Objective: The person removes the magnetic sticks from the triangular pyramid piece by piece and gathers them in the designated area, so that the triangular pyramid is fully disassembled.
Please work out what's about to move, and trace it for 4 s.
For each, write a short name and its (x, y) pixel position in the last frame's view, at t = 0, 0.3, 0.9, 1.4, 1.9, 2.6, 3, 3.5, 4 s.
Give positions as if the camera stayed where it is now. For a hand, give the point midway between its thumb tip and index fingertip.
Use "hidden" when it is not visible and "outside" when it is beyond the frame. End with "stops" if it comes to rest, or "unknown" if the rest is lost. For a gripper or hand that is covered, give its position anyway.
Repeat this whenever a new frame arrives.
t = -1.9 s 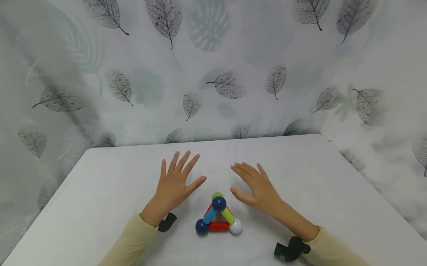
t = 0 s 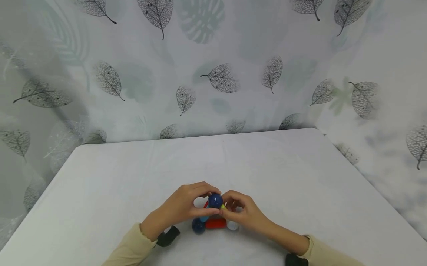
dark blue magnetic ball: (215, 201) (213, 200) (204, 196) (191, 191) (183, 193) (183, 197) stops
light blue magnetic stick: hidden hidden (211, 195) (203, 193) (199, 194) stops
light blue magnetic stick: (205, 218) (205, 218) (200, 213) (194, 208) (191, 208) stops
left hand: (221, 205) (219, 204) (209, 197) (196, 193) (188, 193) (187, 196) (196, 197) (215, 207) (231, 215)
right hand: (221, 209) (220, 208) (220, 208) (220, 206) (220, 206) (222, 209) (225, 214) (226, 216) (229, 218)

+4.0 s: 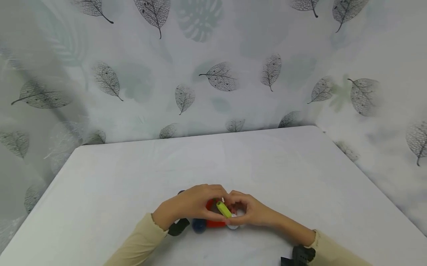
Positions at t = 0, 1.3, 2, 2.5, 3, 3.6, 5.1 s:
yellow-green magnetic stick: (223, 210) (221, 208) (212, 192) (195, 175) (177, 165) (164, 166) (162, 170)
left hand: (230, 214) (226, 211) (216, 197) (200, 178) (182, 168) (170, 169) (170, 167)

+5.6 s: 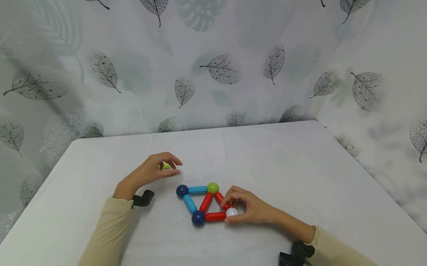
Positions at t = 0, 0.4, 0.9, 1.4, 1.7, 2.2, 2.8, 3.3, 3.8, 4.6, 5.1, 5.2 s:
dark blue magnetic ball: (182, 191) (183, 190) (182, 190) (182, 191) (182, 190) (183, 191) (179, 192) (181, 185) (187, 174) (191, 162) stops
left hand: (181, 170) (189, 188) (189, 194) (189, 194) (189, 194) (189, 194) (187, 195) (188, 188) (193, 177) (197, 163) stops
right hand: (225, 214) (224, 214) (222, 209) (210, 198) (205, 193) stops

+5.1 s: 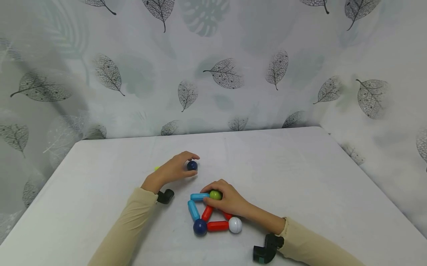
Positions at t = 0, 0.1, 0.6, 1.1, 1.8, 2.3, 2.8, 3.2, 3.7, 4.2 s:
light blue magnetic stick: (199, 197) (200, 197) (200, 196) (201, 198) (200, 198) (200, 196) (194, 196) (179, 188) (166, 182) (159, 177)
left hand: (199, 166) (199, 166) (197, 169) (200, 186) (208, 200) (208, 199) (202, 198) (187, 191) (171, 183) (163, 179)
right hand: (205, 197) (205, 197) (205, 197) (206, 197) (213, 198) stops

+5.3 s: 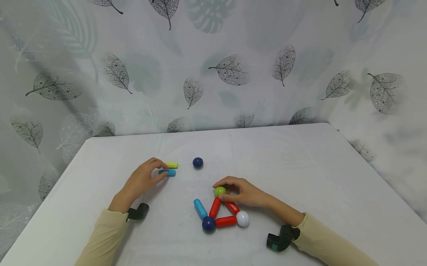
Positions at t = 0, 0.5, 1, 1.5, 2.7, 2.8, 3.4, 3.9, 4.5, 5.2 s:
light blue magnetic stick: (201, 209) (201, 209) (201, 209) (201, 208) (198, 207) (197, 206) (187, 196) (180, 190) (166, 182) (163, 180)
left hand: (169, 173) (175, 178) (191, 192) (205, 210) (205, 212) (205, 210) (194, 199) (184, 193) (170, 185) (166, 181)
right hand: (219, 193) (219, 193) (219, 193) (217, 199) (217, 204) stops

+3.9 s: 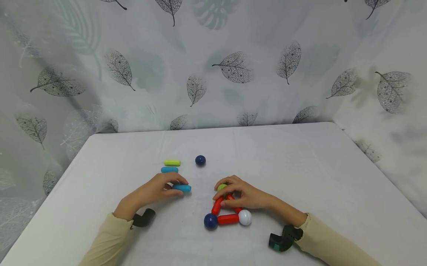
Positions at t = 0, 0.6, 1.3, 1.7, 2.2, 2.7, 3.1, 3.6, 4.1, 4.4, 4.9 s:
light blue magnetic stick: (182, 188) (169, 180) stops
left hand: (187, 191) (172, 182) (168, 179) (169, 177) (177, 179) (193, 189) (207, 197) (212, 218) stops

